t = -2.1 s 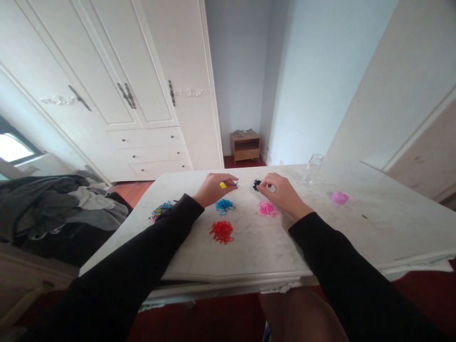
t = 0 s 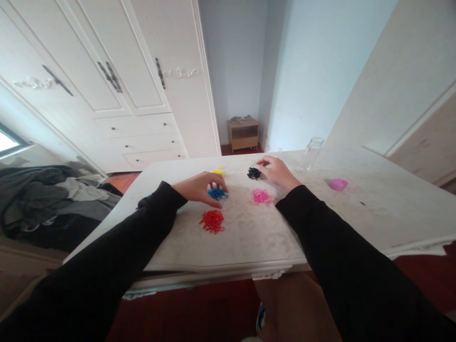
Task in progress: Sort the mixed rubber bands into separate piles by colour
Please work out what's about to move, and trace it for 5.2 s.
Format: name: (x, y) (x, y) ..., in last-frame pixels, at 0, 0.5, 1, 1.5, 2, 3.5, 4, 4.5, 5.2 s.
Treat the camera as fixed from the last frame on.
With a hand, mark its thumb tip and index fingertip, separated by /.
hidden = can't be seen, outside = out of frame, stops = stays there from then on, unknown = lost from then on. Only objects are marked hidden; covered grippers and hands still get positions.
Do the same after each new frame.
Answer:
left hand: (222, 207)/(227, 195) (223, 200)/(228, 197) (224, 196)/(227, 195) (226, 199)/(229, 195) (226, 197)/(229, 195) (164, 194)/(165, 193) (165, 193)/(161, 193) (166, 190)/(168, 186) (160, 190)/(160, 184)
right hand: (258, 167)/(257, 167) (258, 167)/(257, 167) (258, 167)/(257, 168) (258, 167)/(257, 168) (258, 167)/(257, 168) (262, 164)/(265, 168) (262, 167)/(265, 171) stops

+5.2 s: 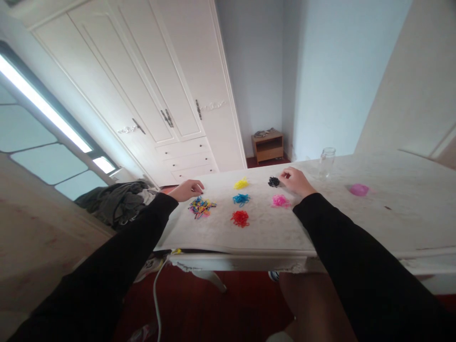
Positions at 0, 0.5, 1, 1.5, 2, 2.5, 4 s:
black rubber band: hidden hidden hidden hidden hidden (240, 172) (248, 180)
left hand: (203, 195)/(203, 191) (201, 194)/(201, 191) (205, 198)/(206, 195) (205, 196)/(210, 194) (216, 190)/(217, 186) (243, 175)/(239, 173) (248, 179)/(244, 177)
right hand: (280, 178)/(283, 181) (281, 178)/(283, 181) (281, 179)/(283, 182) (281, 179)/(283, 182) (281, 178)/(283, 181) (280, 177)/(282, 180) (259, 182)/(263, 185)

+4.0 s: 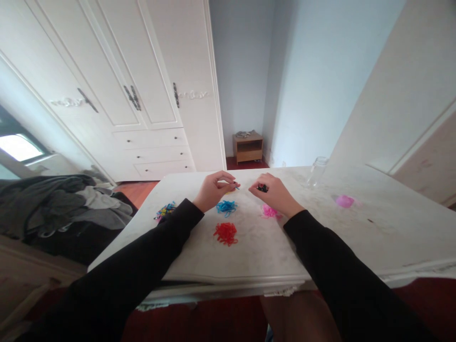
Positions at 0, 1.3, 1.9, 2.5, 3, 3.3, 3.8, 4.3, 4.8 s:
black rubber band: (238, 185) (243, 189) (241, 188) (245, 184) (269, 179) (268, 182) hidden hidden hidden
left hand: (239, 185)/(233, 182) (244, 193)/(240, 184) (240, 191)/(237, 192) (238, 191)/(235, 191) (235, 187)/(232, 189) (235, 188)/(232, 189) (232, 180)/(232, 181) (193, 197)/(191, 199) (178, 212)/(178, 211)
right hand: (250, 188)/(254, 192) (241, 189)/(241, 191) (244, 186)/(246, 191) (256, 182)/(257, 185) (274, 179)/(274, 181) (269, 183)/(269, 182) (276, 181)/(275, 182) (279, 182)/(279, 184) (280, 184)/(280, 185)

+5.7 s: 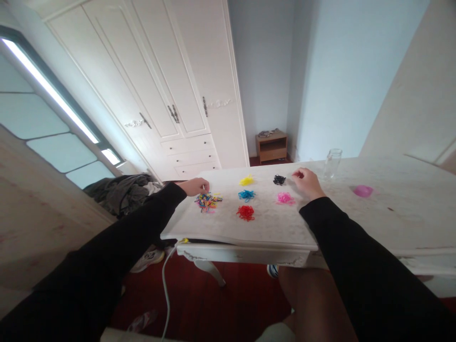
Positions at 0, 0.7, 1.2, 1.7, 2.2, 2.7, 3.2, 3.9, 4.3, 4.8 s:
black rubber band: hidden hidden hidden hidden hidden (223, 188) (227, 188) (248, 172) (248, 176) (251, 176)
blue rubber band: hidden hidden hidden hidden hidden (223, 189) (227, 188) (247, 172) (247, 176) (251, 176)
left hand: (206, 193)/(206, 194) (216, 190)/(216, 189) (209, 196)/(211, 193) (214, 189)/(216, 186) (220, 188)/(221, 185) (221, 189)/(224, 186) (226, 190)/(224, 189) (249, 173)/(246, 173) (245, 177)/(245, 179) (256, 183)/(256, 186)

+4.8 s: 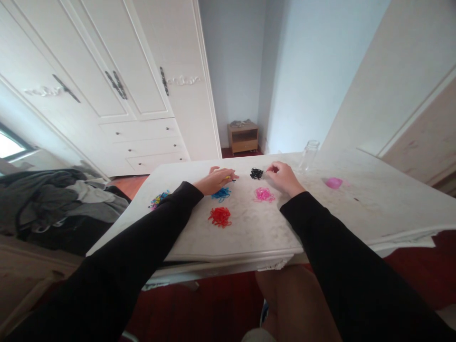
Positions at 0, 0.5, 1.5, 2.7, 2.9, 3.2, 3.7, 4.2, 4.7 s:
black rubber band: (226, 171) (231, 172) (242, 178) (242, 178) (242, 178) hidden hidden hidden (242, 177)
blue rubber band: (225, 171) (230, 171) (242, 178) stops
left hand: (231, 178)/(232, 181) (228, 172)/(228, 174) (242, 181)/(240, 180) (239, 179)/(239, 182) stops
right hand: (269, 173)/(268, 174) (268, 174)/(268, 175) (247, 179)/(246, 183) (246, 178)/(248, 183) (246, 178)/(248, 183) (251, 174)/(253, 180) (251, 175)/(254, 181) (253, 173)/(256, 179) (245, 180)/(248, 180)

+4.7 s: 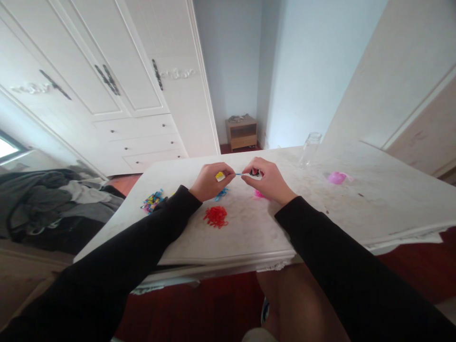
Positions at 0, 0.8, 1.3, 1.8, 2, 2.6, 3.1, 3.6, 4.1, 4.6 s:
black rubber band: (239, 174) (239, 174) (239, 174) (239, 178) (243, 167) (264, 160) hidden hidden hidden hidden
blue rubber band: (239, 174) (239, 174) (237, 174) (238, 179) (232, 177) (219, 182) (221, 185) hidden hidden hidden
left hand: (234, 175)/(234, 178) (236, 175)/(235, 178) (234, 174)/(234, 178) (240, 181)/(240, 184) (232, 177)/(231, 180) (219, 181)/(218, 186) (221, 182)/(219, 187) (209, 154)/(210, 162) (175, 194)/(175, 191) (165, 189)/(163, 189)
right hand: (242, 176)/(245, 177) (244, 173)/(246, 177) (252, 168)/(253, 172) (240, 178)/(239, 179) (248, 172)/(248, 175) (268, 165)/(267, 166) (263, 164)/(261, 166) (270, 165)/(266, 165) (271, 168)/(268, 165) (271, 169)/(269, 166)

